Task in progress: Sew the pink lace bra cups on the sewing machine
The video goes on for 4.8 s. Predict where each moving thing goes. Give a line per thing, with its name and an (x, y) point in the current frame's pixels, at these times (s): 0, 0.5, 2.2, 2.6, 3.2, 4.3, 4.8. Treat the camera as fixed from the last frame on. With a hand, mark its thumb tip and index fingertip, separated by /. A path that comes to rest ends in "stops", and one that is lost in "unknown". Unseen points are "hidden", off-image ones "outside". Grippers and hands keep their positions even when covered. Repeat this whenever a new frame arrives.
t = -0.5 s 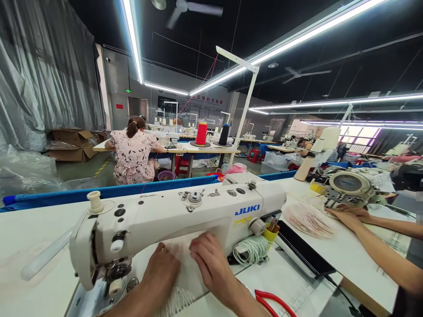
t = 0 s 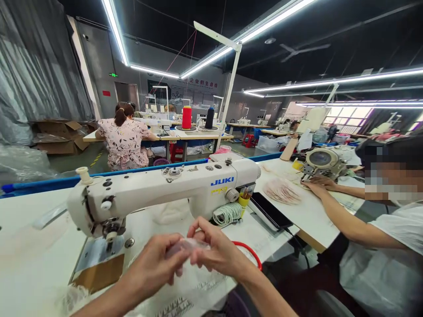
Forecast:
pale pink lace bra cup: (66, 302) (66, 302) outside (95, 310) (104, 307) (94, 310) (101, 309)
pale pink lace bra cup: (161, 262) (161, 262) (156, 271) (180, 238) stops
sheer mesh lining piece: (188, 254) outside (157, 274) hidden hidden hidden hidden
right hand: (185, 254)/(190, 247) outside (174, 246)/(172, 244) (141, 273)/(126, 271) (112, 304)/(116, 307) (113, 278)/(99, 292) (119, 286)/(103, 277)

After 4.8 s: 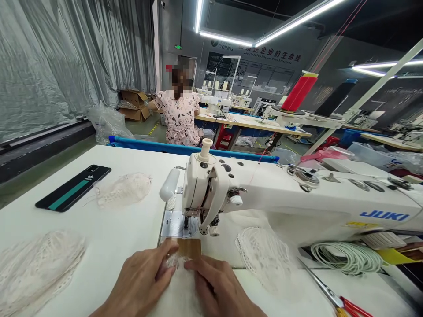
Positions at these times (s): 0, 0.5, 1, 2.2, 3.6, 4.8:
pale pink lace bra cup: (180, 286) (184, 287) (183, 262) (186, 244) (184, 246) (179, 219)
left hand: (166, 265)/(178, 247) (173, 268)/(181, 266) (177, 245)/(187, 246) (184, 269)/(189, 266) (181, 268)/(184, 280) (186, 238)/(192, 235)
right hand: (202, 280)/(188, 262) (198, 270)/(191, 268) (196, 255)/(191, 256) (194, 268)/(197, 275) (192, 288)/(195, 295) (189, 248)/(191, 229)

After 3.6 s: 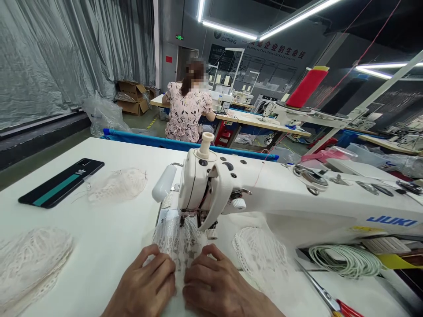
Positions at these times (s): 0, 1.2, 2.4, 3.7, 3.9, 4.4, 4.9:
pale pink lace bra cup: (178, 247) (175, 218) (174, 216) (164, 289) (159, 306) hidden hidden
left hand: (174, 271)/(177, 283) (181, 239)/(188, 235) (178, 246)/(185, 241) (151, 308)/(163, 306) (156, 277)/(169, 263) unknown
right hand: (186, 292)/(189, 299) (184, 248)/(187, 229) (187, 259)/(189, 247) (163, 298)/(173, 260) (172, 296)/(170, 267) unknown

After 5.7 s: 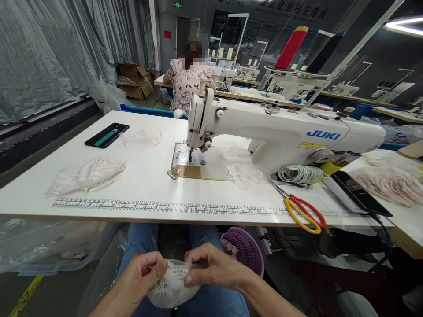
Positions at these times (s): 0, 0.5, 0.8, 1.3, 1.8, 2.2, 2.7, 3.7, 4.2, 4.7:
pale pink lace bra cup: (173, 284) (177, 282) (180, 282) (180, 277) (184, 276) (181, 271) (179, 243) (185, 167) (188, 165) (186, 159)
left hand: (171, 256)/(160, 279) (177, 285)/(170, 282) (180, 287)/(174, 284) (178, 258)/(174, 282) (179, 260)/(175, 280) (180, 267)/(179, 271) (177, 225)/(173, 242) unknown
right hand: (187, 288)/(188, 283) (187, 282)/(192, 281) (188, 287)/(193, 282) (185, 281)/(192, 278) (190, 285)/(192, 283) (183, 273)/(191, 272) (181, 246)/(194, 243) (198, 170)/(193, 170) (193, 176)/(193, 169) (196, 167)/(193, 165)

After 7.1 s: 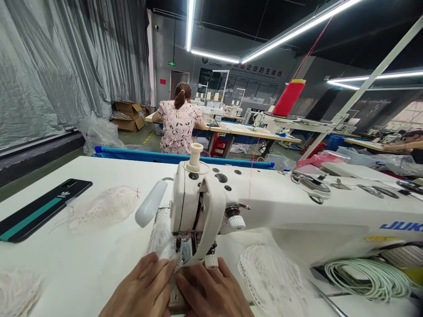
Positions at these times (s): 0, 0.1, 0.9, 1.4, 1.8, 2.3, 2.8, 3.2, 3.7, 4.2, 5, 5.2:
pale pink lace bra cup: (165, 245) (165, 245) (163, 237) (160, 285) (173, 274) (166, 249) (164, 252) (163, 251) (163, 249) (164, 241) (162, 240) (160, 240)
left hand: (173, 286)/(173, 286) (173, 285)/(172, 287) (176, 270)/(165, 273) (168, 303)/(174, 307) (185, 296)/(184, 271) (187, 300)/(183, 276) (169, 295)/(170, 307) (172, 297)/(179, 290) (182, 302)/(180, 280) (188, 297)/(182, 269) (185, 292)/(173, 274) (179, 282)/(175, 270)
right hand: (180, 313)/(180, 275) (180, 314)/(180, 276) outside/(179, 268) outside/(180, 284) (187, 295)/(184, 258) (192, 308)/(186, 273) (182, 316)/(188, 288) (180, 316)/(183, 283) outside/(182, 288) (176, 312)/(180, 264) outside/(181, 268) (180, 311)/(181, 268)

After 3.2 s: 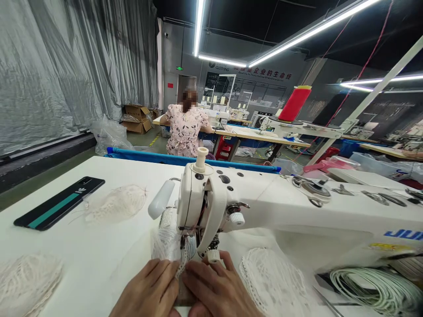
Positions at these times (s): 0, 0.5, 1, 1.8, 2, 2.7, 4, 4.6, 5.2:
pale pink lace bra cup: (169, 247) (169, 245) (170, 238) (167, 236) (166, 237) outside hidden hidden hidden
left hand: (176, 290)/(182, 284) (185, 295)/(184, 275) (191, 290)/(185, 265) (188, 287)/(177, 270) (183, 277)/(179, 266) (162, 277)/(162, 278) unknown
right hand: (184, 306)/(186, 278) (186, 309)/(186, 282) (179, 304)/(184, 261) (182, 311)/(185, 264) (183, 303)/(185, 264) outside/(185, 286) unknown

